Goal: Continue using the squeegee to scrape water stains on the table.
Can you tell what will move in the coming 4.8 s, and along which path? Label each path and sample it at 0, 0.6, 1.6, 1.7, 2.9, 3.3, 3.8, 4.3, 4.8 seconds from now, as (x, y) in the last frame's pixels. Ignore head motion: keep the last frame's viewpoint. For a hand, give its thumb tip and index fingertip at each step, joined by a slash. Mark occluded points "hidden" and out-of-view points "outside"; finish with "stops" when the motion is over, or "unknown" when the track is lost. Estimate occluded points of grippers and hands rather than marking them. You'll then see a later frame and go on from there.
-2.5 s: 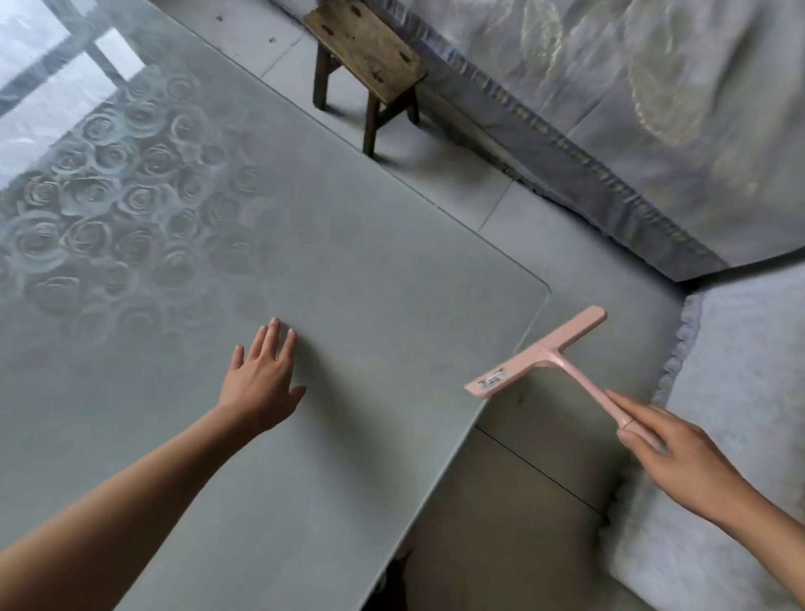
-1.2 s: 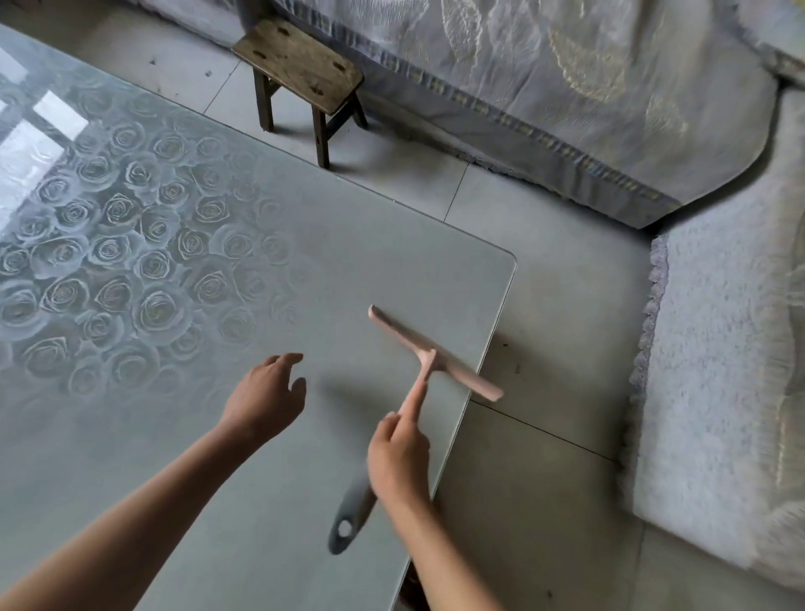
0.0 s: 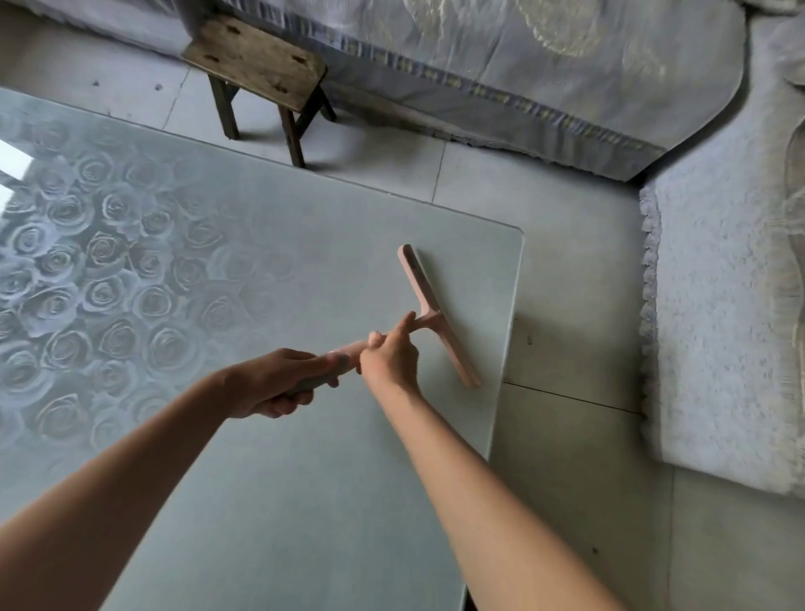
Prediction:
pink squeegee with gray grip: (400, 331) (407, 352) (247, 388) (206, 399) outside outside (215, 426) (184, 425) (67, 475)
left hand: (343, 351)/(337, 386) (356, 367)/(343, 397) (182, 426)/(173, 463) (121, 448)/(114, 491) outside outside/(4, 600) (56, 590)/(3, 567) (94, 603)/(53, 571) outside
right hand: (379, 332)/(415, 309) (398, 350)/(434, 328) (235, 389)/(241, 396) (182, 410)/(196, 415) outside (11, 474)/(17, 470) (276, 450)/(252, 426) (245, 404)/(228, 397) (123, 450)/(138, 429)

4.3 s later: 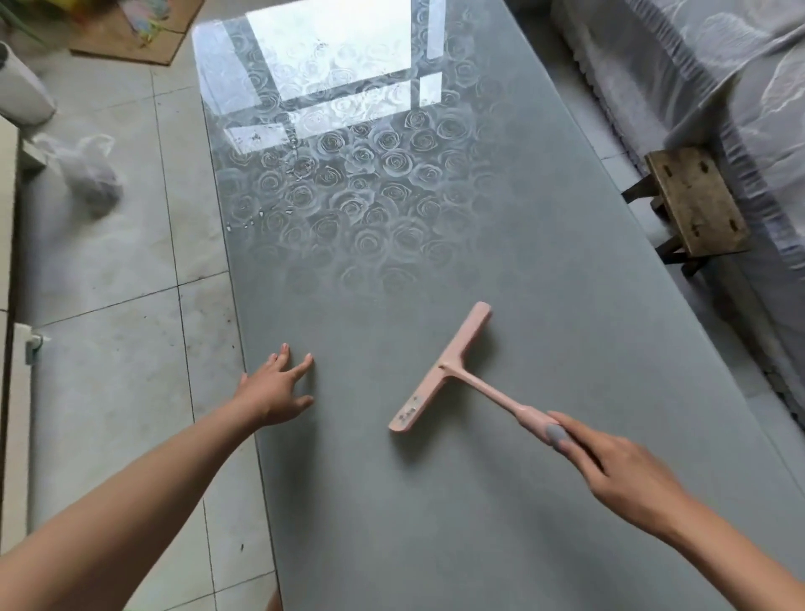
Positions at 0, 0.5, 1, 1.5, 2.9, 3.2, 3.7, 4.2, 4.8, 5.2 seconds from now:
pink squeegee with gray grip: (485, 389) (415, 339) (364, 292) (324, 250) (435, 169) (445, 168) (390, 149) (370, 145) (366, 265) (276, 272)
left hand: (313, 396)/(313, 353) (248, 346)/(241, 332) (225, 320)/(251, 311) (225, 306)/(246, 296) (374, 279)/(284, 253) (373, 280)/(282, 246) (372, 279)/(282, 250) (374, 277)/(280, 250) (249, 275)/(236, 248) (216, 305)/(232, 290)
right hand: (542, 432)/(526, 409) (471, 372)/(469, 362) (398, 316)/(391, 303) (359, 273)/(359, 263) (478, 177)/(462, 164) (477, 169)/(458, 165) (429, 136)/(415, 145) (402, 144)/(392, 143) (395, 320)/(387, 284) (291, 305)/(293, 279)

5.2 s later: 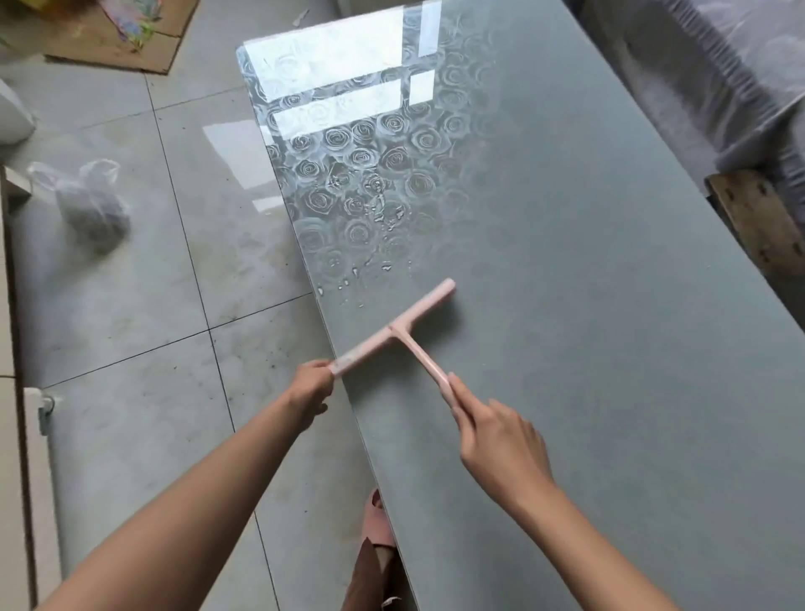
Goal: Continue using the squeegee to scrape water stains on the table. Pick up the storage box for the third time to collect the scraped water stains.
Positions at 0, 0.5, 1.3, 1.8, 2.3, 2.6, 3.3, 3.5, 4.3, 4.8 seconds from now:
pink squeegee with gray grip: (423, 358) (408, 316) (432, 350) outside outside outside outside outside outside (318, 276)
lilac rectangular storage box: hidden hidden hidden hidden outside outside outside outside outside (84, 305)
left hand: (321, 383)/(338, 364) (310, 367)/(322, 350) (287, 420)/(294, 390) (8, 529)/(39, 456) outside outside outside outside outside (131, 409)/(147, 394)
right hand: (452, 400)/(442, 364) (431, 364)/(427, 331) (493, 390)/(489, 374) (136, 544)/(165, 538) outside outside outside outside outside (377, 282)/(403, 278)

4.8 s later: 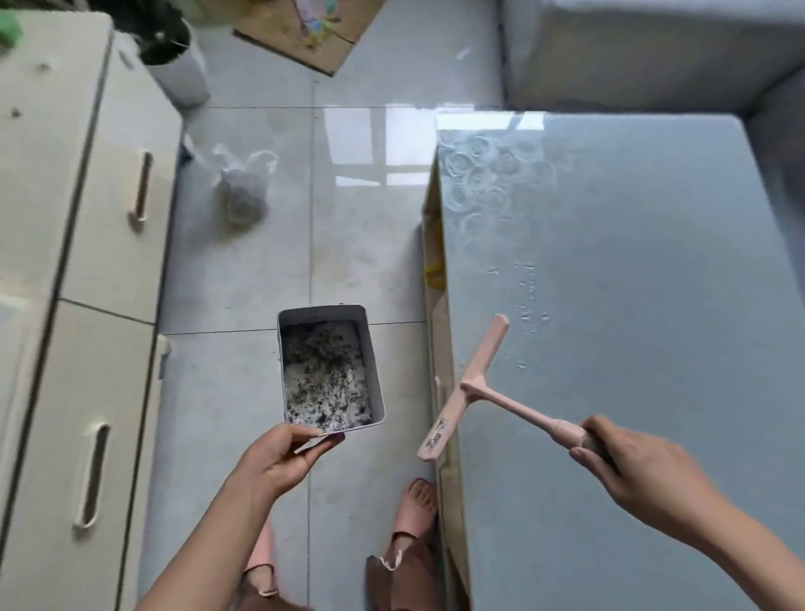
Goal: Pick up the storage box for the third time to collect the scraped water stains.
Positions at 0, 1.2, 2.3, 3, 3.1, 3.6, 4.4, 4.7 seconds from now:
pink squeegee with gray grip: (513, 406) (533, 335) (564, 274) (523, 278) (488, 278) (487, 286) (521, 317) (488, 313)
lilac rectangular storage box: (330, 370) (434, 334) (424, 290) (422, 284) (420, 284) (419, 298) (420, 329) (420, 330)
left hand: (320, 445)/(322, 428) (412, 388)/(400, 362) (411, 344)/(394, 321) (413, 337)/(395, 316) (414, 338)/(396, 316) (413, 353)/(392, 327) (414, 386)/(391, 352) (414, 387)/(391, 354)
right hand: (578, 445)/(594, 443) (587, 338)/(564, 334) (612, 271)/(590, 273) (551, 272)/(540, 270) (520, 274)/(510, 272) (519, 284)/(511, 282) (569, 339)/(548, 323) (520, 317)/(504, 310)

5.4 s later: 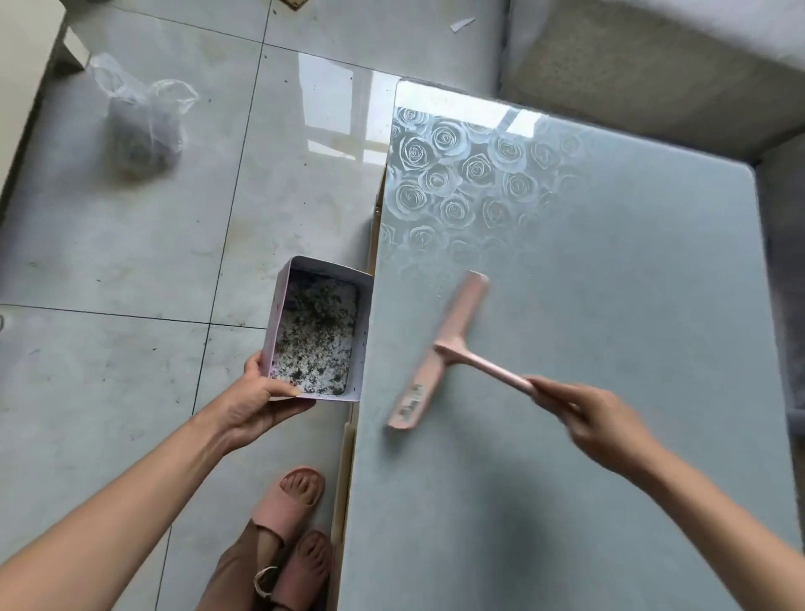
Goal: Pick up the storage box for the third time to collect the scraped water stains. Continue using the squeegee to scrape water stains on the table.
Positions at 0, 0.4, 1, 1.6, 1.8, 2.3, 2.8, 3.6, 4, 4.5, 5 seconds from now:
pink squeegee with gray grip: (491, 369) (550, 350) (423, 263) outside hidden hidden hidden hidden hidden (90, 50) (455, 160)
lilac rectangular storage box: (317, 330) (319, 317) (305, 315) outside outside hidden outside outside hidden hidden hidden
left hand: (298, 398)/(288, 352) (298, 386)/(293, 338) (281, 390)/(286, 343) outside outside unknown
right hand: (526, 396)/(504, 376) (595, 376)/(576, 356) (463, 307)/(451, 279) outside unknown

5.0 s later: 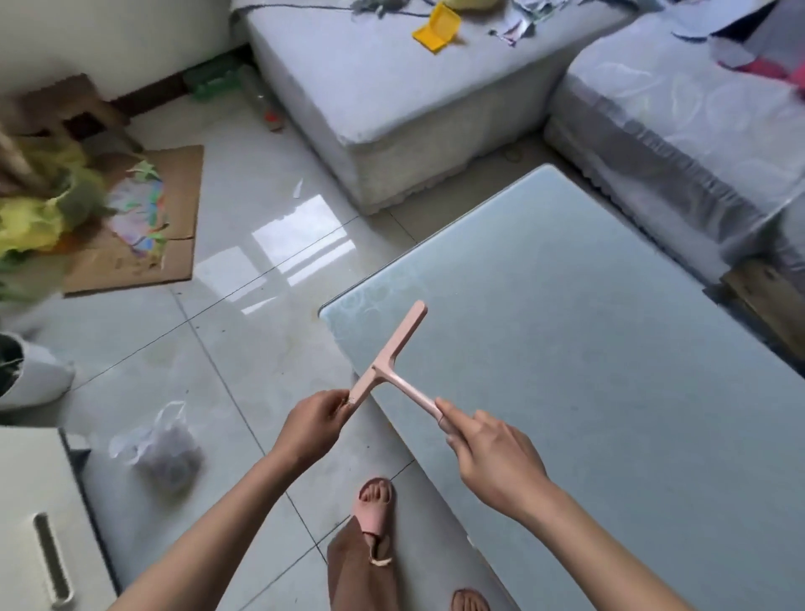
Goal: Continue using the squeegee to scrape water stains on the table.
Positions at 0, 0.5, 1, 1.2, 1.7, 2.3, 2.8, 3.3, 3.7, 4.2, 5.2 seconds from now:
pink squeegee with gray grip: (410, 391) (378, 297) (432, 352) (394, 298) (444, 371) (447, 353) (402, 272) (378, 264) (397, 286) (418, 337) (449, 359)
left hand: (348, 394)/(346, 399) (336, 306)/(339, 301) (382, 357)/(395, 346) (346, 307)/(354, 298) (404, 380)/(410, 375) (333, 318)/(335, 307) (326, 306)/(335, 301) (329, 292)/(335, 297) (330, 280)/(339, 300) (339, 294)/(338, 308) (405, 363)/(403, 350)
right hand: (443, 417)/(429, 381) (394, 312)/(386, 294) (447, 368)/(438, 342) (403, 316)/(395, 296) (466, 391)/(455, 370) (480, 380)/(461, 353) (431, 287)/(411, 279) (402, 275)/(393, 278) (426, 303)/(390, 275) (455, 363)/(422, 325) (483, 388)/(457, 352)

